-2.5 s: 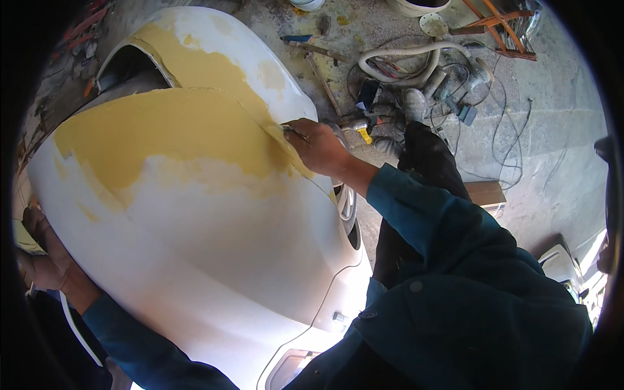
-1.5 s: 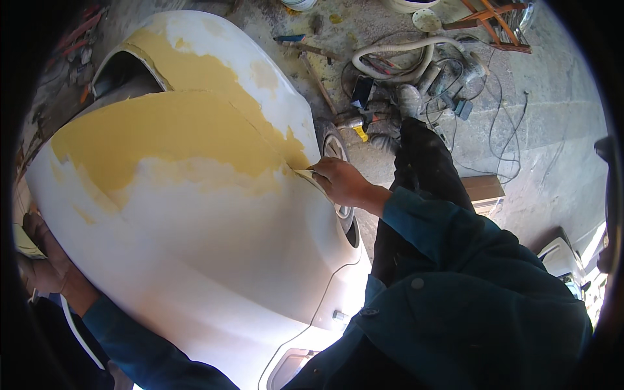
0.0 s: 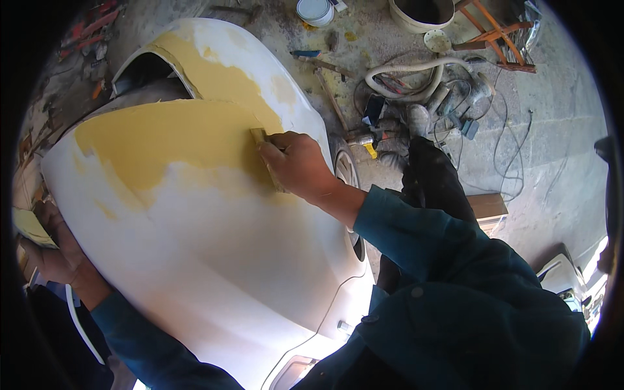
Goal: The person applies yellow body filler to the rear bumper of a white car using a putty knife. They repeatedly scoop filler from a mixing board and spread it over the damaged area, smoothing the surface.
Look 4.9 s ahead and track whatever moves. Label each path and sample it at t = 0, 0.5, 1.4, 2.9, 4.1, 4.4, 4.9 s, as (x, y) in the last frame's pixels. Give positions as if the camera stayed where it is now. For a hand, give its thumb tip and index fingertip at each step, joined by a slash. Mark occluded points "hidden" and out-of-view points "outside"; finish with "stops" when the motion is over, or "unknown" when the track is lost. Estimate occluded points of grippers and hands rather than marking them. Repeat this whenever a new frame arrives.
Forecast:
metal putty blade with blue-grey patches (mixing board): (32, 227) (32, 226) (148, 154) (39, 183) stops
filler-coated putty knife: (264, 154) (252, 123) (214, 104) (224, 126) (248, 117) (217, 121) (241, 103)
left hand: (26, 235)/(29, 214) (28, 237)/(30, 211) (110, 174)/(130, 147) (25, 218)/(29, 192) (26, 216)/(29, 195) (39, 202)/(30, 196) (30, 213)/(29, 191)
right hand: (266, 143)/(269, 146) (250, 128)/(255, 126) (237, 130)/(222, 86) (244, 140)/(226, 120) (250, 123)/(249, 110) (216, 132)/(215, 111) (240, 112)/(237, 99)

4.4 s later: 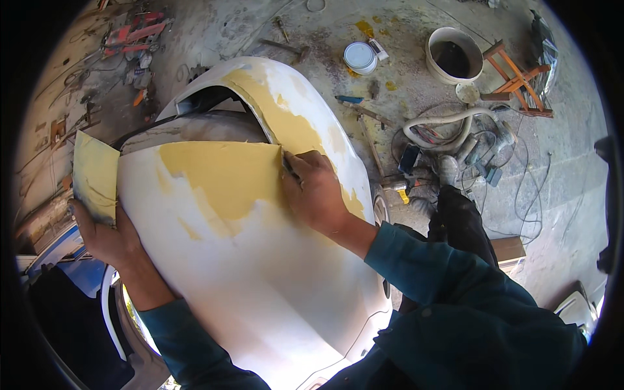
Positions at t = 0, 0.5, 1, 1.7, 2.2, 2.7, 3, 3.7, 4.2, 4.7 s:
metal putty blade with blue-grey patches (mixing board): (96, 177) (97, 178) (113, 169) (181, 143) (98, 147) (94, 146) (96, 146) (98, 140) stops
filler-coated putty knife: (290, 166) (311, 153) (294, 161) (189, 158) (301, 167) (281, 163) (254, 178) (226, 174) (299, 142) (218, 179)
left hand: (91, 197)/(78, 187) (79, 204)/(79, 182) (123, 192)/(88, 189) (139, 143)/(180, 142) (100, 169)/(79, 169) (86, 169)/(76, 165) (75, 171)/(79, 157) (99, 157)/(78, 162) (103, 156)/(79, 160) (96, 161)/(78, 164)
right hand: (288, 176)/(287, 156) (310, 161)/(306, 149) (296, 171)/(287, 153) (222, 179)/(188, 155) (307, 166)/(303, 157) (277, 170)/(277, 154) (268, 187)/(262, 169) (226, 191)/(227, 163) (297, 152)/(297, 146) (226, 198)/(223, 175)

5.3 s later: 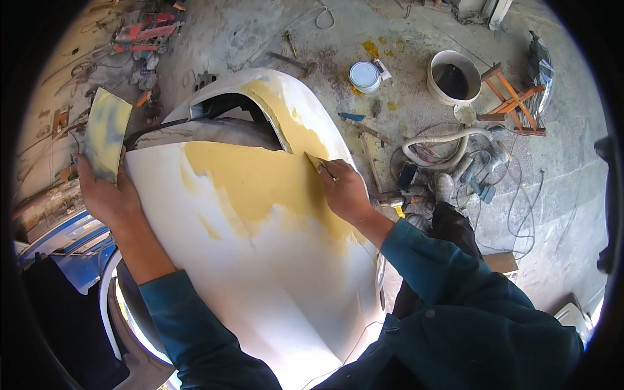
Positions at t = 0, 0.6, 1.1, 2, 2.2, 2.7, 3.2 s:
metal putty blade with blue-grey patches (mixing board): (107, 134) (103, 138) (103, 133) (97, 136) (99, 133) (95, 123) (110, 104)
filler-coated putty knife: (319, 165) (337, 178) (295, 196) (339, 209) (350, 221) (346, 210) (404, 215)
left hand: (82, 161)/(86, 148) (96, 155)/(83, 152) (99, 151)/(82, 151) (103, 151)/(78, 151) (107, 148)/(78, 149) (103, 144)/(75, 141) (113, 129)/(84, 128)
right hand: (321, 172)/(319, 166) (340, 183)/(337, 178) (304, 208)/(298, 194) (346, 219)/(337, 205) (359, 228)/(349, 219) (354, 216)/(345, 206) (409, 220)/(403, 210)

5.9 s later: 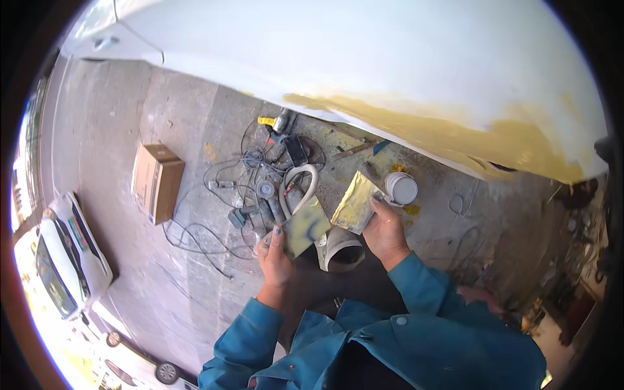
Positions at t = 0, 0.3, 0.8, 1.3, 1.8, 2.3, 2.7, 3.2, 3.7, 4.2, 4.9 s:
metal putty blade with blue-grey patches (mixing board): (303, 228) (280, 180) (287, 180) (310, 186) (300, 183) (357, 194) (344, 181) (325, 177) stops
filler-coated putty knife: (357, 203) (318, 167) (315, 151) (334, 181) (337, 179) (385, 166) (364, 194) (368, 160) (370, 171) (353, 181) (361, 180)
left hand: (275, 230)/(290, 234) (263, 187)/(272, 183) (268, 185)/(275, 181) (291, 191)/(300, 180) (278, 193)/(287, 178) (336, 185)/(349, 181) (323, 178)/(337, 171) (303, 180)/(313, 170) (306, 184)/(314, 170) stops
right hand: (380, 203)/(368, 189) (330, 164)/(321, 156) (327, 151)/(317, 139) (336, 194)/(331, 179) (346, 184)/(339, 177) (392, 154)/(375, 163) (362, 177)/(352, 172) (377, 162)/(375, 157) (376, 182)/(374, 171) (352, 189)/(349, 180) (360, 190)/(352, 180)

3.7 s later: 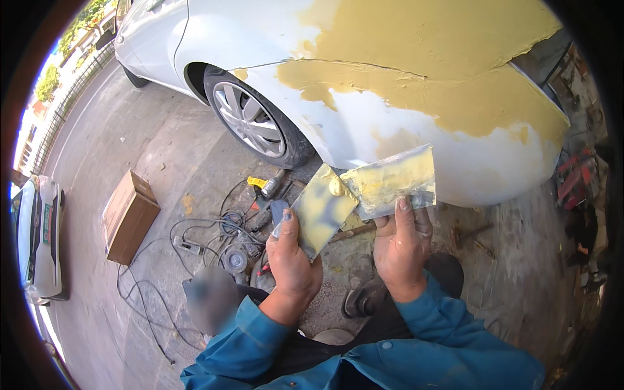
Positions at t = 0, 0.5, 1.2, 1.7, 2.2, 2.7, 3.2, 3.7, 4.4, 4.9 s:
metal putty blade with blue-grey patches (mixing board): (320, 210) (308, 208) (312, 209) (306, 207) (350, 236) (315, 210) (340, 229) (317, 212) (296, 196) (308, 196)
filler-coated putty knife: (392, 182) (362, 208) (377, 203) (367, 207) (391, 183) (363, 198) (362, 182) (343, 212) (366, 197) (350, 207)
left hand: (284, 213)/(301, 199) (275, 210)/(290, 196) (279, 212)/(295, 198) (274, 212)/(289, 199) (316, 222)/(337, 217) (282, 207)/(306, 195) (307, 221)/(329, 214) (288, 211)/(311, 199) (263, 204)/(282, 192) (278, 215)/(302, 208)
right hand: (402, 201)/(398, 183) (359, 224)/(357, 205) (375, 221)/(362, 205) (363, 223)/(354, 209) (400, 183)/(383, 180) (379, 191)/(362, 191) (370, 195)/(349, 193) (355, 205)/(341, 211) (379, 195)/(363, 199) (368, 204)/(350, 212)

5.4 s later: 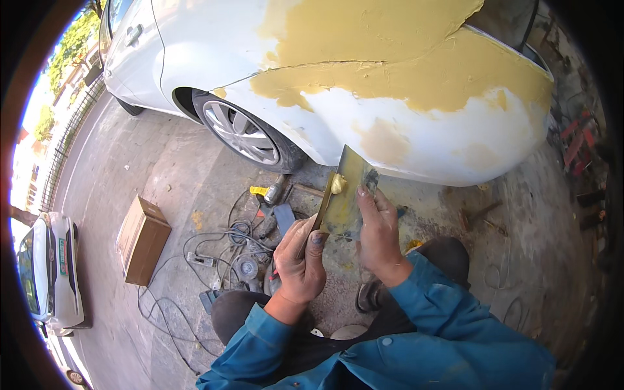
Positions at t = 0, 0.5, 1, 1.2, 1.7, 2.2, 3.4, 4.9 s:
metal putty blade with blue-grey patches (mixing board): (325, 200) (300, 209) (298, 205) (316, 201) (305, 208) (309, 208) stops
filler-coated putty knife: (350, 193) (373, 171) (341, 211) (329, 215) (390, 172) (458, 80) (436, 79) (352, 97)
left hand: (316, 230)/(320, 221) (268, 212)/(288, 205) (274, 208)/(289, 200) (302, 212)/(314, 209) (289, 211)/(298, 210) (292, 209)/(299, 212) (297, 209)/(309, 206) (295, 211)/(306, 208)
right hand: (362, 185)/(347, 197) (382, 176)/(371, 165) (351, 222)/(348, 213) (349, 226)/(334, 209) (395, 174)/(400, 175) (467, 77)/(467, 89) (443, 77)/(449, 103) (356, 93)/(343, 97)

